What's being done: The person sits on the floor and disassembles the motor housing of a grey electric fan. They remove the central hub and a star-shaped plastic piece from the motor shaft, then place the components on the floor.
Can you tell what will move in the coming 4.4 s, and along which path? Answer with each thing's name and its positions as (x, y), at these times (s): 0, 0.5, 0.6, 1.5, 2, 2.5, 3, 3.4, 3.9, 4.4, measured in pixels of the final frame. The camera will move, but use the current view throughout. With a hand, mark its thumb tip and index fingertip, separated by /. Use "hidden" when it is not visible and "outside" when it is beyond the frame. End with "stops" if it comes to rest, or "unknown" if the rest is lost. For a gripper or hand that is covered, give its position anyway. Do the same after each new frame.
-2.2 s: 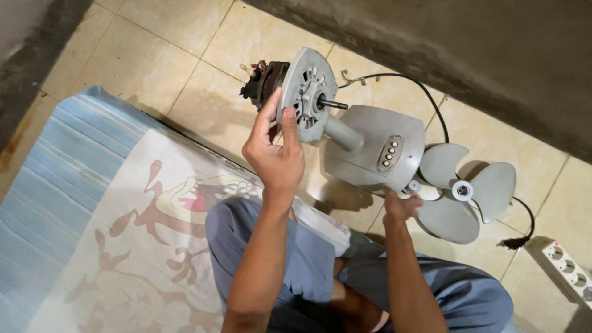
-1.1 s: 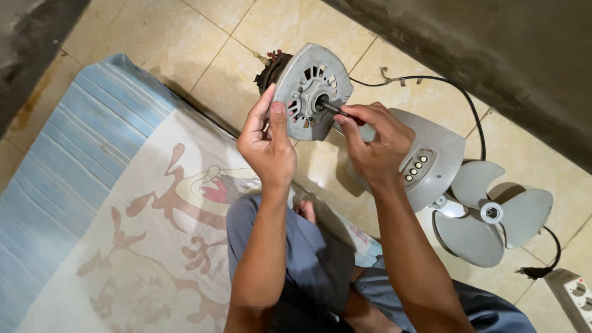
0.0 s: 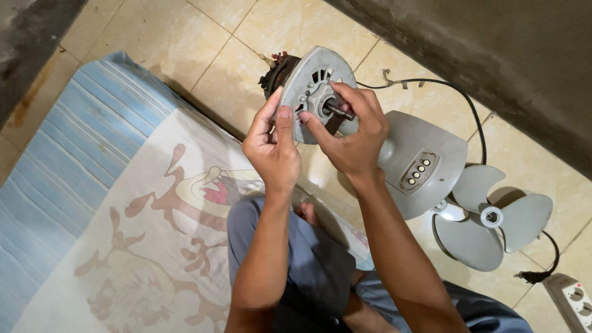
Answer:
grey electric fan body with motor housing: (385, 151) (383, 150) (384, 148) (348, 128) (348, 128) (379, 150) (375, 146) (367, 150) (363, 146) (356, 140)
star-shaped grey plastic nut: (323, 104) (321, 104) (321, 105) (318, 104) (322, 103) (314, 103) (310, 97) (290, 104) (301, 109) (300, 113)
left hand: (285, 109)/(278, 91) (284, 108)/(277, 93) (282, 108)/(276, 94) (282, 106)/(275, 92) (285, 107)/(279, 92) (274, 107)/(270, 91) (269, 100)/(267, 88) (251, 104)/(252, 95) (276, 113)/(265, 96) (270, 107)/(269, 96)
right hand: (306, 115)/(334, 83) (306, 116)/(332, 87) (304, 117)/(329, 88) (308, 129)/(338, 89) (307, 119)/(336, 85) (302, 127)/(328, 81) (297, 118)/(322, 75) (297, 134)/(315, 91) (291, 127)/(311, 93) (292, 130)/(309, 96)

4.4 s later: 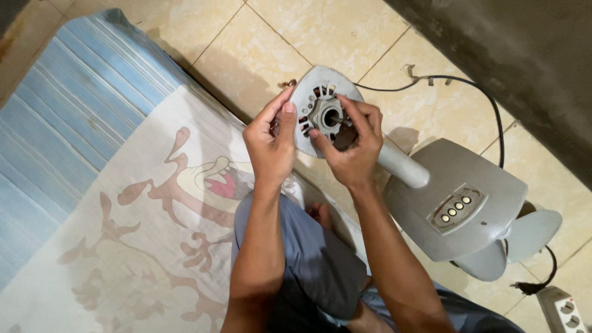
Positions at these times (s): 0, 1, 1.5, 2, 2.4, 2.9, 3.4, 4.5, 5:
left hand: (292, 103)/(290, 87) (287, 99)/(290, 88) (282, 98)/(287, 88) (284, 100)/(287, 89) (283, 99)/(275, 80) (281, 97)/(267, 87) (282, 91)/(267, 84) (282, 92)/(273, 78) (283, 92)/(274, 78)
right hand: (312, 132)/(341, 97) (310, 130)/(339, 94) (310, 135)/(339, 97) (313, 135)/(336, 96) (309, 132)/(340, 95) (310, 130)/(341, 96) (312, 132)/(349, 91) (326, 130)/(339, 86) (311, 123)/(338, 93)

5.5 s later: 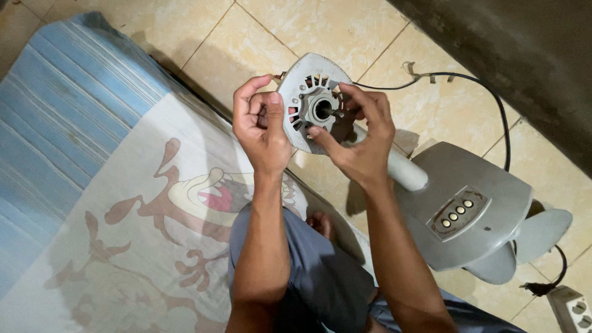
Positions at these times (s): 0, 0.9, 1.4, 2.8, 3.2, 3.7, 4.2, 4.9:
grey electric fan body with motor housing: (396, 166) (405, 172) (399, 168) (421, 182) (404, 171) (411, 174) (409, 174) (419, 174)
right hand: (313, 130)/(342, 88) (326, 136)/(346, 88) (319, 134)/(333, 90) (338, 136)/(323, 94) (319, 141)/(340, 86) (326, 137)/(324, 91) (319, 144)/(337, 88) (335, 137)/(319, 94)

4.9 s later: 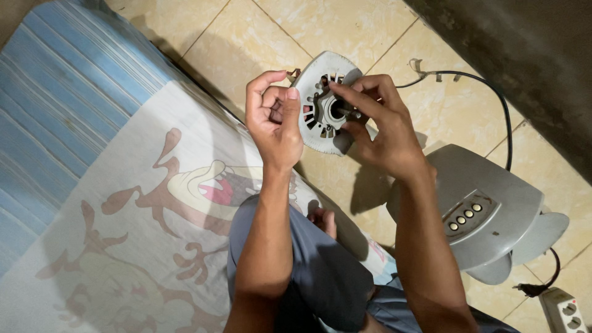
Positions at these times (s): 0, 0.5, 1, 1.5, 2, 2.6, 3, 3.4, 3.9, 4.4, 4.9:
grey electric fan body with motor housing: (433, 176) (418, 173) (422, 175) (417, 172) (422, 174) (417, 173) (425, 176) (427, 177) (420, 174) (429, 180) (419, 174)
right hand: (346, 133)/(334, 88) (324, 135)/(353, 79) (340, 130)/(339, 86) (318, 143)/(345, 78) (337, 135)/(337, 89) (323, 136)/(350, 81) (336, 133)/(333, 90) (341, 135)/(336, 81) (325, 133)/(342, 88) (356, 130)/(331, 86) (325, 134)/(344, 88)

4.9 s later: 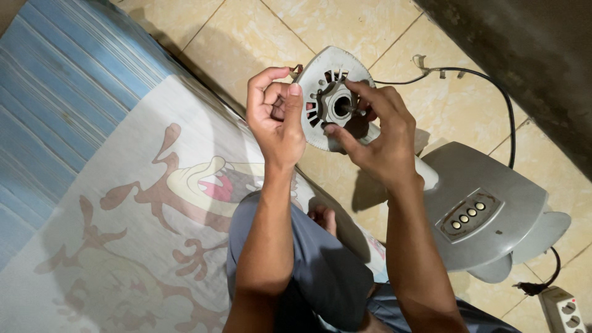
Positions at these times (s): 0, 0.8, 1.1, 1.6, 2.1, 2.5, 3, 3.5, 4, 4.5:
right hand: (328, 130)/(348, 83) (329, 136)/(354, 75) (335, 129)/(345, 83) (346, 132)/(338, 83) (325, 128)/(351, 84) (345, 131)/(341, 83) (332, 137)/(345, 84) (352, 135)/(336, 89) (329, 133)/(356, 87) (343, 136)/(355, 81)

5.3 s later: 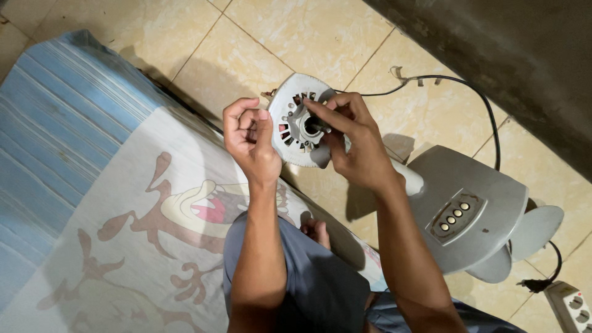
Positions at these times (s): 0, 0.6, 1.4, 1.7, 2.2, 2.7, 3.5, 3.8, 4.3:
right hand: (331, 141)/(306, 105) (303, 149)/(314, 103) (302, 157)/(324, 95) (309, 149)/(313, 105) (304, 158)/(313, 100) (315, 150)/(309, 106) (321, 152)/(307, 110) (324, 147)/(304, 108) (316, 150)/(311, 107)

